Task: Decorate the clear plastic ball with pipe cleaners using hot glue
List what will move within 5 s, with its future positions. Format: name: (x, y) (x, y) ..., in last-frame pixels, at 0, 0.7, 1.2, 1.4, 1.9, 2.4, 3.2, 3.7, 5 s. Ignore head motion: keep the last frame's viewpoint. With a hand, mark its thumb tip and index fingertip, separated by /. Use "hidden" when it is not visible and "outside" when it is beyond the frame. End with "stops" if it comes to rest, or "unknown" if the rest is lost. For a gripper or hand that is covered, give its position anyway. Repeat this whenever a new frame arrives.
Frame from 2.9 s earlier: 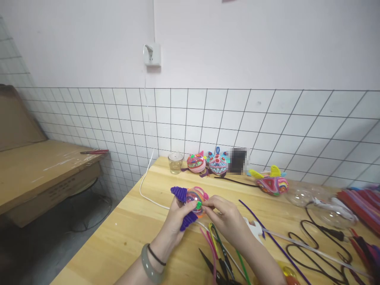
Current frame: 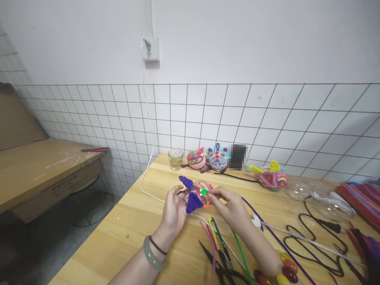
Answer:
clear plastic ball with pink stripes and purple fins: (197, 195) (197, 194) (195, 198) (193, 200) (191, 201) stops
green pipe cleaner: (205, 192) (205, 192) (202, 196) (201, 198) (199, 201) (198, 200) (199, 202) (198, 201) (206, 198)
left hand: (179, 184)/(184, 186) (187, 188)/(182, 198) (194, 191)/(190, 186) (198, 195)/(191, 185) (198, 196)/(192, 186) (193, 190)/(196, 188) (198, 195)/(198, 191) (195, 191)/(198, 190) (195, 194)/(193, 188)
right hand: (210, 194)/(208, 197) (211, 194)/(208, 197) (208, 197)/(205, 200) (206, 200)/(203, 203) (204, 201)/(201, 204) (204, 201)/(201, 205) (204, 202)/(201, 206) (204, 201)/(201, 206) (207, 200)/(200, 197)

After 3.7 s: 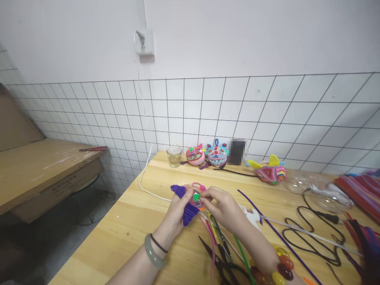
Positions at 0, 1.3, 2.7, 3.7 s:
clear plastic ball with pink stripes and purple fins: (191, 199) (189, 198) (186, 193) (196, 205)
green pipe cleaner: (197, 197) (204, 194) (215, 176) (228, 196)
white hot glue gun: (252, 216) (252, 216) (248, 210) (247, 231)
left hand: (194, 188)/(197, 186) (193, 191)/(192, 184) (186, 186)/(187, 180) (201, 197)/(201, 191)
right hand: (203, 198)/(200, 202) (205, 196)/(198, 193) (253, 220)/(254, 225) (241, 245)/(242, 261)

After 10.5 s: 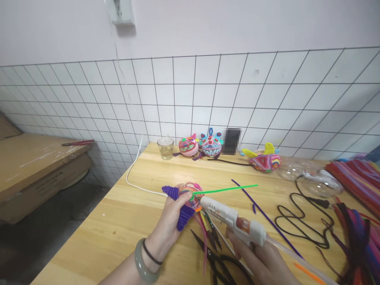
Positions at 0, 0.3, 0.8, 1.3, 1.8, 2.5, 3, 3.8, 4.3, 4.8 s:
clear plastic ball with pink stripes and purple fins: (188, 198) (186, 198) (187, 198) (184, 196) (178, 191) (183, 197) (181, 195) (178, 193) stops
green pipe cleaner: (224, 189) (222, 185) (220, 186) (217, 182) (210, 177) (207, 193) (193, 198) (190, 202) (188, 200) (187, 193)
white hot glue gun: (236, 221) (234, 224) (235, 223) (243, 217) (239, 204) (244, 209) stops
left hand: (193, 192)/(193, 185) (191, 190)/(191, 184) (192, 190)/(192, 185) (188, 188)/(188, 183) (182, 183)/(181, 177) (188, 190)/(187, 183) (186, 189)/(184, 184) (184, 188)/(181, 183) stops
right hand: (230, 238)/(229, 240) (228, 243)/(222, 229) (229, 242)/(226, 235) (234, 227)/(240, 260) (231, 204)/(236, 224) (213, 200)/(208, 191) (200, 209)/(192, 199) (192, 209)/(184, 201) (189, 209)/(180, 202) (188, 207)/(180, 202)

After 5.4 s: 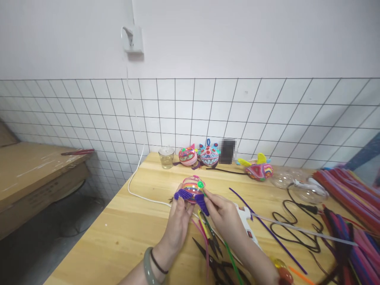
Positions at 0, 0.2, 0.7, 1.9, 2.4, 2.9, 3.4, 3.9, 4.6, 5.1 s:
clear plastic ball with pink stripes and purple fins: (192, 191) (196, 190) (192, 199) (188, 202) (187, 201) (192, 199) stops
green pipe cleaner: (201, 185) (205, 184) (197, 196) (193, 203) (193, 201) (197, 196) stops
left hand: (179, 195)/(191, 187) (171, 192)/(188, 186) (190, 193)/(178, 184) (189, 195)/(184, 191) (188, 195)/(184, 190) (180, 189)/(186, 187) (183, 191)/(179, 197) (184, 191)/(181, 196) (189, 195)/(187, 197) (189, 196)/(186, 197)
right hand: (206, 199)/(198, 190) (211, 197)/(203, 188) (209, 207)/(199, 199) (203, 214)/(194, 206) (201, 213)/(193, 205) (207, 210)/(198, 201) stops

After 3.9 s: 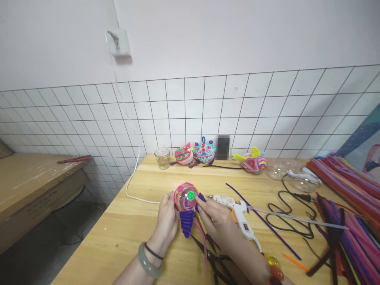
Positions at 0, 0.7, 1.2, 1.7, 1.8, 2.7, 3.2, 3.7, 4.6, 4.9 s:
clear plastic ball with pink stripes and purple fins: (186, 200) (187, 200) (187, 200) (187, 201) (187, 202) (191, 199) (192, 198) (196, 196) stops
green pipe cleaner: (191, 196) (192, 196) (192, 195) (192, 195) (190, 197) (192, 196) (196, 192) (202, 188) stops
left hand: (179, 190)/(177, 195) (184, 193)/(182, 195) (184, 194)/(182, 196) (174, 187)/(183, 193) (173, 186)/(185, 192) (180, 188)/(186, 189) (181, 190)/(176, 198) (184, 190)/(180, 196) (185, 191)/(183, 197) (185, 190)/(184, 196)
right hand: (201, 209)/(191, 200) (202, 209)/(192, 200) (201, 209)/(192, 200) (201, 209)/(192, 201) (201, 210)/(192, 202) (202, 208)/(192, 200) (206, 204)/(198, 196) (211, 199)/(202, 192) stops

